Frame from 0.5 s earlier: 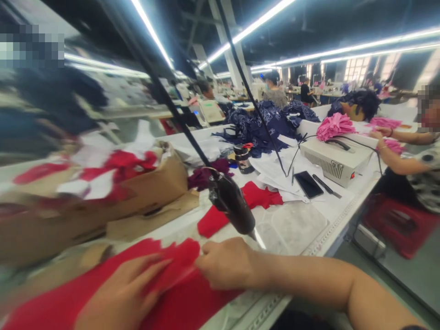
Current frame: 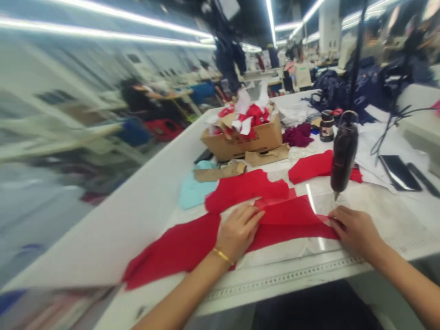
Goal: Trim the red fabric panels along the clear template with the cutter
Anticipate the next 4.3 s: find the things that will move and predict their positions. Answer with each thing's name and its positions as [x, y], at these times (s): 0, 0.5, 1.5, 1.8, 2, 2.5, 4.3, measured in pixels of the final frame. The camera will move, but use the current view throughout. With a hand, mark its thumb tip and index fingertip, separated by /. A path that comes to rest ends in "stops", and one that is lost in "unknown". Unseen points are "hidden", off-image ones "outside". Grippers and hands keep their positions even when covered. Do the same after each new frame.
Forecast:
black hanging electric cutter: [344, 156] [344, 156] [343, 155] [353, 166] [372, 171] [385, 179] [321, 150]
sheer red mesh panel: [285, 211] [286, 218] [280, 222] stops
left hand: [254, 216]/[265, 213] [255, 235]/[261, 236] [329, 280]/[328, 235] [342, 288]/[343, 239] [337, 286]/[338, 239] [334, 284]/[336, 238] [314, 247]/[309, 216]
right hand: [330, 215]/[328, 221] [345, 229]/[340, 232] [317, 183]/[336, 158] [320, 182]/[335, 175] [336, 187]/[348, 175] [342, 191]/[352, 187] [298, 161]/[307, 157]

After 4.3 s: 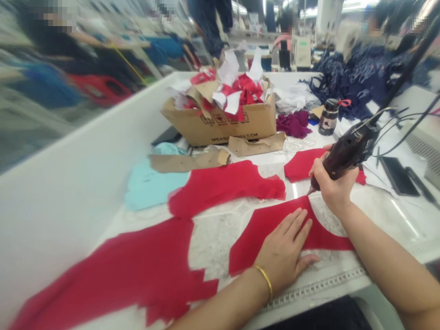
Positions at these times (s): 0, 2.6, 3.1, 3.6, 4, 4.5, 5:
black hanging electric cutter: [349, 151] [341, 166] [316, 183] [282, 190] [278, 191] [278, 201] [278, 214]
left hand: [319, 260]/[310, 221] [305, 296]/[301, 248] [304, 300]/[287, 252] [306, 304]/[285, 246] [298, 303]/[283, 246] [296, 306]/[283, 254] [299, 292]/[285, 256]
right hand: [311, 160]/[321, 157] [314, 174]/[325, 170] [251, 209]/[266, 190] [189, 231]/[200, 213] [186, 233]/[195, 214] [183, 243]/[195, 226] [179, 263]/[194, 251]

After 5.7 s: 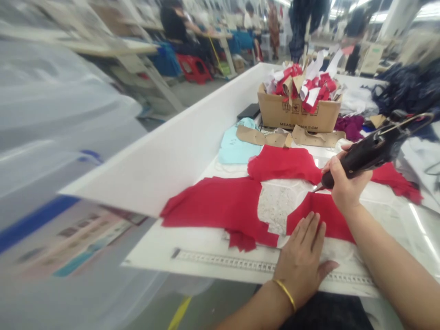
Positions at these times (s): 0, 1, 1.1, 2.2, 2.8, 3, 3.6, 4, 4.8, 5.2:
black hanging electric cutter: [363, 158] [362, 164] [359, 165] [378, 161] [380, 162] [395, 162] [413, 166] [419, 174] [383, 206] [403, 208]
left hand: [337, 261]/[324, 225] [341, 264]/[323, 226] [340, 264]/[324, 225] [336, 257]/[322, 222] [333, 257]/[321, 223] [333, 256]/[320, 223] [330, 252]/[321, 215] [310, 243]/[316, 214] [288, 246]/[309, 218] [298, 245]/[322, 218]
right hand: [330, 157]/[341, 150] [321, 165]/[332, 158] [320, 166]/[330, 161] [341, 161]/[352, 153] [347, 159]/[357, 156] [358, 158]/[366, 155] [377, 160]/[389, 160] [379, 168]/[392, 164] [327, 205]/[342, 200] [351, 203]/[368, 198]

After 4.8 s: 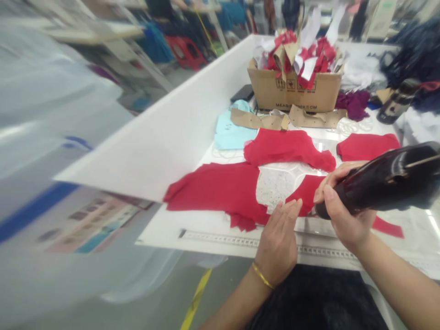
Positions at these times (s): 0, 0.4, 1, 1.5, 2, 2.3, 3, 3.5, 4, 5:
black hanging electric cutter: [382, 183] [402, 185] [424, 193] [422, 195] outside outside outside outside outside outside
red fabric panel: [309, 192] [309, 192] [309, 192] [309, 192] [309, 192] [309, 192] [309, 192] [366, 196] [340, 198] [218, 193]
sheer red mesh panel: [309, 192] [309, 192] [309, 192] [309, 192] [309, 192] [309, 192] [309, 192] [366, 196] [340, 198] [218, 193]
left hand: [286, 226]/[304, 199] [295, 225]/[318, 199] [321, 211]/[348, 198] [323, 207]/[348, 198] [343, 217]/[366, 211] [341, 213]/[367, 209] [333, 211]/[366, 206] [325, 196]/[338, 191] [296, 195]/[289, 199] [176, 179]/[184, 174]
right hand: [320, 185]/[336, 178] [347, 182]/[365, 176] [378, 186]/[402, 174] [375, 186]/[393, 177] [402, 192]/[416, 181] [401, 192]/[419, 183] outside outside outside [282, 218]/[285, 218]

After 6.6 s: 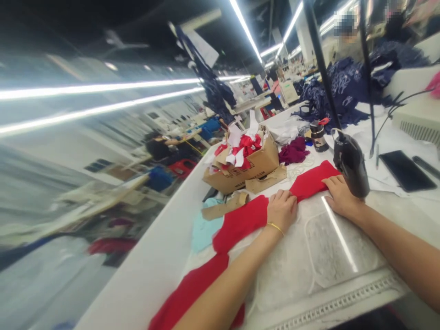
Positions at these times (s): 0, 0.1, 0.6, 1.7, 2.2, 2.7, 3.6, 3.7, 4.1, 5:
red fabric panel: [313, 181] [313, 181] [307, 189] [303, 252] [292, 261] [282, 276] stops
sheer red mesh panel: hidden hidden hidden [246, 224] [246, 224] [245, 223] [258, 244] [261, 256] [278, 258] [294, 265]
left hand: [293, 199]/[296, 203] [292, 198]/[295, 202] [282, 209]/[284, 215] [284, 285]/[288, 266] [267, 283]/[274, 277] [287, 220]/[290, 225] [239, 240]/[246, 243] [238, 252]/[245, 251] [271, 252]/[275, 251] [274, 251]/[270, 263]
right hand: [324, 194]/[320, 183] [323, 195]/[319, 185] [321, 196]/[315, 199] [334, 202]/[328, 196] [331, 202]/[327, 195] [325, 199]/[323, 197] [297, 249]/[302, 261] [303, 254]/[310, 265] [311, 262]/[317, 270] [339, 212]/[343, 216]

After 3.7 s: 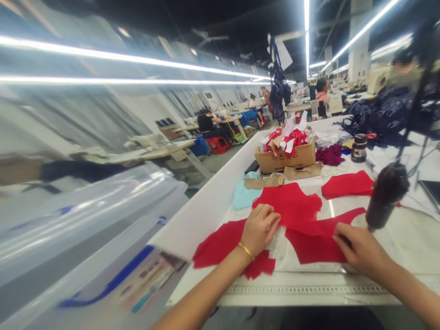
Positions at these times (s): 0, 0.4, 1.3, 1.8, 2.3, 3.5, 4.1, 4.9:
black hanging electric cutter: [386, 195] [386, 195] [386, 195] [386, 195] [412, 180] [390, 164] [401, 173] hidden
sheer red mesh panel: [302, 223] [321, 226] [323, 243] [326, 240] [313, 229] stops
left hand: [278, 217]/[281, 219] [302, 228]/[304, 228] [302, 229]/[296, 237] [306, 226]/[305, 225] [371, 257]/[361, 223] [372, 248]/[366, 217] [354, 260]/[351, 220] [354, 289]/[347, 241]
right hand: [335, 234]/[341, 245] [354, 233]/[355, 244] [368, 216]/[372, 220] [367, 198]/[370, 199] [377, 191]/[388, 183] [361, 170]/[373, 170] [367, 180]/[376, 175] unknown

